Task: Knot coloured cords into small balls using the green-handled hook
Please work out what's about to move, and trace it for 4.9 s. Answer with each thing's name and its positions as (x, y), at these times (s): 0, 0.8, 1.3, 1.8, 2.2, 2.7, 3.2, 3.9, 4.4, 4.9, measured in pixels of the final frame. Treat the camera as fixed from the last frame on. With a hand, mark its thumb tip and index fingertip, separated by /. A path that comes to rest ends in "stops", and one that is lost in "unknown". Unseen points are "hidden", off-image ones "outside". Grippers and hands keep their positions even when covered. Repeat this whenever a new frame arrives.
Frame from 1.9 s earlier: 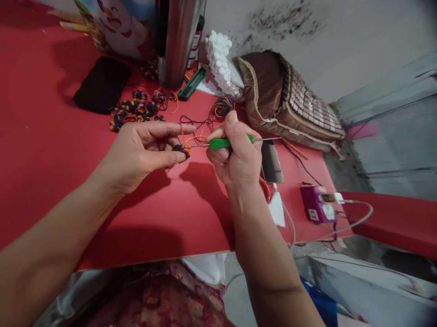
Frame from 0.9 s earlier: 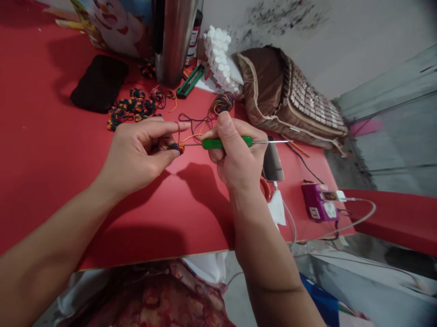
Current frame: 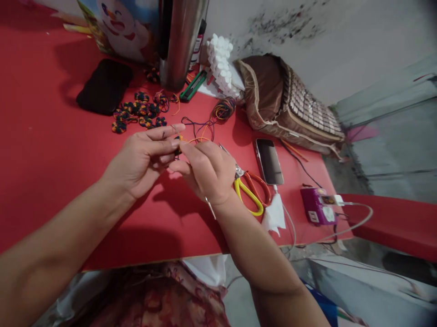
green-handled crochet hook: hidden (216, 163) (229, 149) (216, 150) (214, 145) stops
small knotted cord piece with trailing strands: (178, 145) (176, 149) (176, 159) (189, 159) (191, 148) (186, 145) (187, 143) (188, 147) (184, 149) (184, 145)
left hand: (184, 143)/(185, 129) (180, 145)/(196, 132) (183, 156)/(200, 138) (195, 156)/(200, 130) (193, 150)/(197, 126) (192, 146)/(192, 127) (190, 144)/(186, 135) (200, 142)/(198, 143) (192, 138)/(188, 136) (200, 135)/(194, 130)

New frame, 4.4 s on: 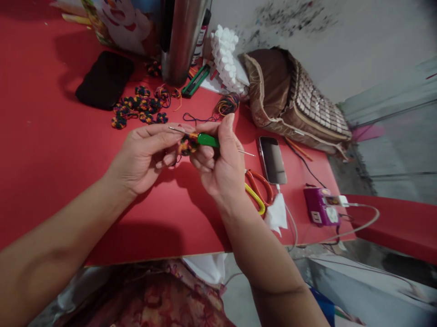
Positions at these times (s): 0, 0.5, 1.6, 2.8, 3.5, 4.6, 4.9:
green-handled crochet hook: (214, 142) (214, 142) (213, 148) (224, 146) (216, 148) (222, 151) (233, 152)
small knotted cord piece with trailing strands: (186, 145) (185, 142) (183, 140) (172, 133) (181, 138) (179, 139) (175, 142)
left hand: (194, 134)/(189, 133) (202, 131)/(196, 126) (188, 137)/(184, 115) (180, 132)/(177, 100) (189, 135)/(182, 103) (186, 138)/(180, 109) (184, 139)/(184, 111)
right hand: (220, 102)/(195, 133) (225, 104)/(194, 129) (219, 134)/(192, 132) (238, 123)/(202, 128) (223, 129)/(193, 131) (234, 130)/(195, 135) (251, 127)/(203, 137)

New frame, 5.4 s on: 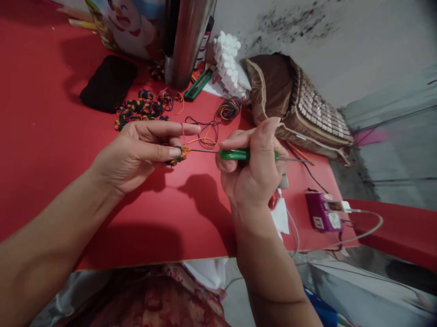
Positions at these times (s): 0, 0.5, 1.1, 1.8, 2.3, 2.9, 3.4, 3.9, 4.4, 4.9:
green-handled crochet hook: (247, 155) (223, 145) (214, 143) (212, 145) (207, 149) (212, 147) (206, 153) (220, 147) (236, 150) (242, 152)
small knotted cord piece with trailing strands: (179, 155) (191, 144) (183, 141) (181, 139) (183, 142) (185, 142) (185, 146) (186, 154) (190, 167) (189, 169)
left hand: (185, 153)/(193, 130) (197, 143)/(189, 118) (204, 135)/(187, 115) (192, 139)/(180, 104) (195, 142)/(181, 105) (193, 143)/(184, 108) (195, 147)/(184, 115) (192, 157)/(192, 118) (196, 171)/(203, 131) (195, 171)/(202, 133)
right hand: (280, 107)/(221, 145) (250, 109)/(208, 127) (225, 113)/(199, 124) (206, 122)/(194, 126) (200, 131)/(189, 129) (208, 126)/(193, 123) (198, 140)/(188, 131) (234, 106)/(200, 139) (249, 100)/(213, 152) (249, 108)/(216, 153)

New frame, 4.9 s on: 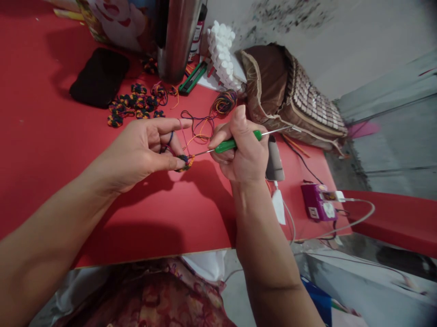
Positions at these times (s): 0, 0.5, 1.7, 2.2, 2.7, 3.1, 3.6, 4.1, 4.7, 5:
green-handled crochet hook: (236, 143) (238, 144) (205, 197) (207, 184) (231, 150) (224, 144) (216, 138) (215, 139) (210, 139) (210, 137)
small knotted cord piece with trailing strands: (185, 163) (183, 163) (175, 138) (173, 138) (174, 150) (184, 155) (188, 141) (183, 141) (183, 138) (181, 136)
left hand: (190, 165)/(197, 126) (193, 164)/(192, 124) (190, 141)/(178, 104) (189, 137)/(177, 92) (188, 149)/(204, 121) (197, 154)/(200, 112) (194, 143)/(186, 105) (190, 140)/(183, 100) (193, 133)/(180, 98) (189, 135)/(179, 99)
right hand: (242, 96)/(211, 145) (240, 97)/(206, 148) (161, 160)/(168, 141) (178, 159)/(174, 151) (221, 106)/(198, 143) (239, 89)/(204, 142) (245, 95)/(203, 127) (231, 90)/(196, 127) (228, 98)/(188, 123) (218, 98)/(188, 122)

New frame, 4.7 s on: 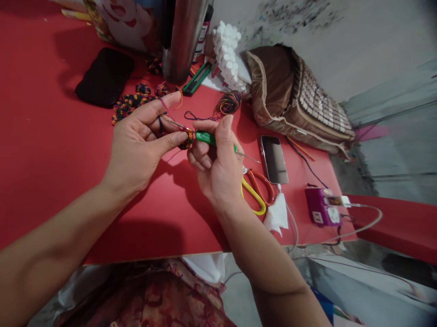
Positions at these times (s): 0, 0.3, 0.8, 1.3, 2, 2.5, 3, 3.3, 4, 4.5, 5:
green-handled crochet hook: (214, 141) (214, 139) (221, 142) (215, 138) (212, 148) (207, 158) (216, 149) (220, 150) (235, 152) (241, 149) (216, 139)
small knotted cord piece with trailing strands: (187, 140) (185, 137) (192, 143) (187, 138) (186, 142) (184, 146) (178, 139) (177, 138) (174, 142) (173, 148) (190, 140)
left hand: (197, 135)/(185, 99) (193, 137)/(184, 100) (197, 140)/(185, 101) (193, 131)/(184, 94) (191, 132)/(181, 101) (188, 139)/(182, 101) (183, 136)/(177, 97) (184, 134)/(177, 96) (182, 138)/(183, 97) (182, 145)/(190, 105) (194, 138)/(184, 102)
right hand: (234, 100)/(192, 124) (224, 101)/(192, 124) (236, 105)/(199, 130) (227, 102)/(195, 121) (212, 131)/(192, 125) (198, 153)/(180, 131) (223, 127)/(194, 129) (226, 128)/(196, 129) (244, 117)/(204, 137) (269, 103)/(213, 139) (249, 104)/(195, 124)

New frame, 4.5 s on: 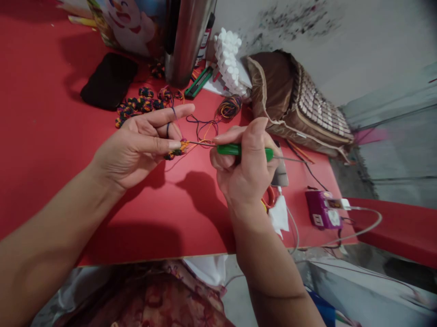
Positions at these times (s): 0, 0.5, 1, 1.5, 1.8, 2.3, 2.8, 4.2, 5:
green-handled crochet hook: (244, 152) (219, 142) (216, 141) (218, 145) (220, 142) (211, 143) (214, 144) (208, 152) (225, 145)
small knotted cord piece with trailing strands: (177, 150) (193, 143) (190, 141) (193, 143) (190, 137) (186, 139) (188, 138) (183, 145) (190, 161)
left hand: (186, 148)/(194, 109) (197, 140)/(188, 106) (201, 137)/(185, 103) (197, 143)/(188, 114) (192, 131)/(185, 112) (195, 136)/(180, 110) (188, 137)/(178, 106) (191, 141)/(177, 108) (197, 160)/(197, 122)
right hand: (271, 108)/(215, 142) (250, 109)/(198, 127) (221, 114)/(194, 124) (218, 121)/(196, 127) (220, 119)/(199, 124) (207, 128)/(191, 129) (212, 126)/(196, 129) (198, 134)/(185, 135) (233, 110)/(198, 137)

